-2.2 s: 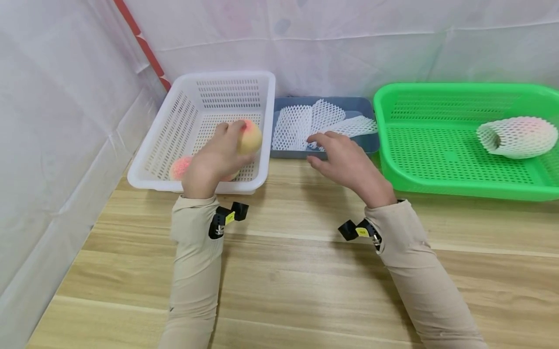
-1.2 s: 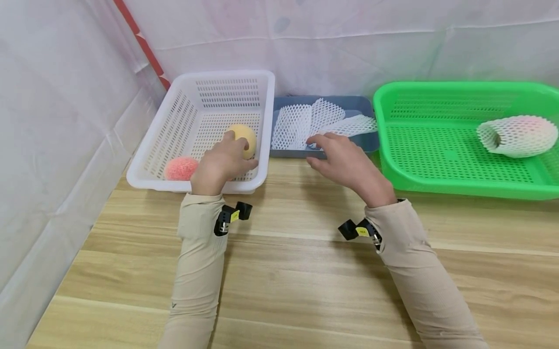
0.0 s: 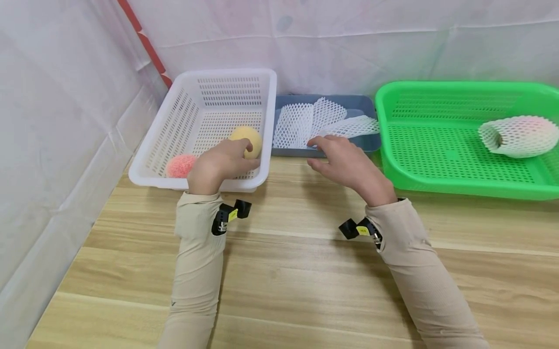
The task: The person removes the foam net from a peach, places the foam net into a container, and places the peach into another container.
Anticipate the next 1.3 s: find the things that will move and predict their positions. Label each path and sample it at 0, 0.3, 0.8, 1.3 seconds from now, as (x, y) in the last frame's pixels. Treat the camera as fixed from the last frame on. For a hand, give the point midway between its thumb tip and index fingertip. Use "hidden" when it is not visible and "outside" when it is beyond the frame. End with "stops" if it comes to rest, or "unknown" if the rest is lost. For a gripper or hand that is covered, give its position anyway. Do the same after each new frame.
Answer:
left hand: (261, 159) (261, 156) (269, 149) (280, 150)

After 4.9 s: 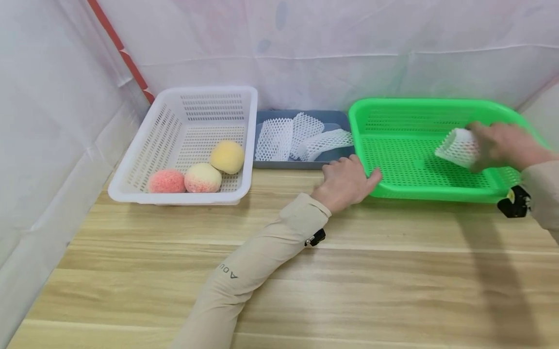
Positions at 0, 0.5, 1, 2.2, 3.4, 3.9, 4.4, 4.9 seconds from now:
pink and cream peach: (476, 148) (449, 135) (444, 132) (395, 137) (355, 152) (336, 166) (329, 173) (323, 183)
white foam net: (462, 148) (439, 136) (434, 132) (385, 137) (346, 153) (328, 167) (322, 175) (317, 184)
left hand: (377, 171) (376, 169) (377, 169) (335, 157) (318, 163) (308, 171) (301, 174) (304, 181)
right hand: (487, 148) (463, 133) (458, 128) (403, 138) (364, 153) (345, 168) (339, 175) (336, 183)

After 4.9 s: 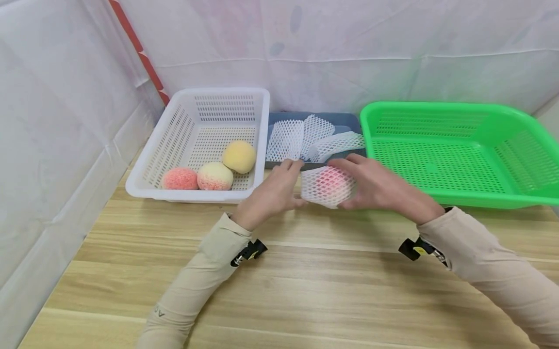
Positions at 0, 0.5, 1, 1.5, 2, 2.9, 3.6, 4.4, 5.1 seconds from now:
pink and cream peach: (333, 185) (329, 193) (330, 196) (339, 196) (339, 196) (339, 196) (339, 196) (334, 198) (331, 197)
white foam net: (327, 186) (324, 194) (325, 197) (332, 197) (333, 197) (333, 197) (333, 197) (324, 199) (323, 198)
right hand: (346, 186) (342, 194) (343, 196) (353, 186) (365, 178) (368, 179) (352, 185) (338, 200) (342, 195)

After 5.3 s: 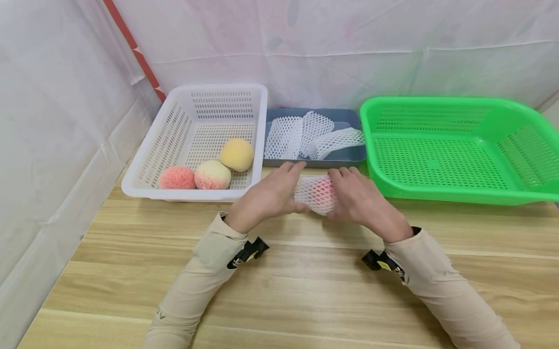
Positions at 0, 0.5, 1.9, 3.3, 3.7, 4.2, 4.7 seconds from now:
pink and cream peach: (325, 194) (325, 182) (342, 154) (331, 149) (316, 146) (308, 145) (307, 145)
white foam net: (317, 195) (317, 182) (332, 154) (325, 150) (315, 148) (311, 146) (310, 145)
left hand: (317, 184) (305, 154) (302, 146) (308, 158) (305, 159) (309, 150) (310, 149)
right hand: (341, 196) (338, 185) (346, 159) (344, 152) (336, 152) (338, 147) (335, 151)

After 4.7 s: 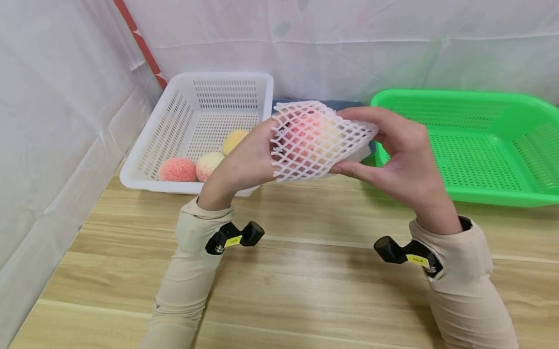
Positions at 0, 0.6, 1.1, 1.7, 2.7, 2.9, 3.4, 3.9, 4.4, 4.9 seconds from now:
pink and cream peach: (315, 139) (314, 136) (316, 137) (324, 134) (330, 140) (330, 135) (329, 136) (330, 134) (328, 131) (312, 126)
white foam net: (319, 140) (317, 138) (319, 139) (323, 138) (325, 145) (325, 142) (323, 141) (325, 138) (325, 135) (321, 129)
left hand: (318, 143) (314, 143) (315, 144) (322, 142) (316, 160) (314, 156) (324, 146) (313, 145) (312, 138) (305, 130)
right hand: (346, 146) (347, 146) (347, 144) (345, 138) (346, 143) (347, 140) (347, 142) (353, 139) (353, 136) (362, 126)

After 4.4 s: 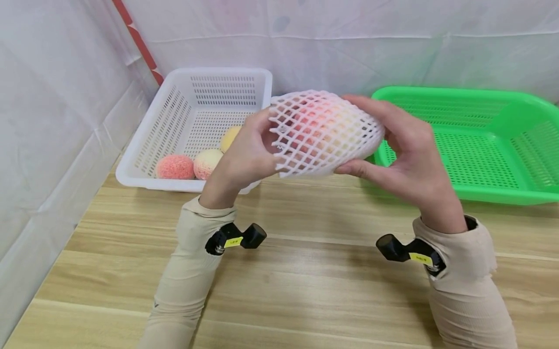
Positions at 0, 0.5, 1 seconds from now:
pink and cream peach: (327, 129) (311, 123) (308, 124)
left hand: (310, 136) (304, 127) (297, 120)
right hand: (352, 134) (362, 124) (373, 124)

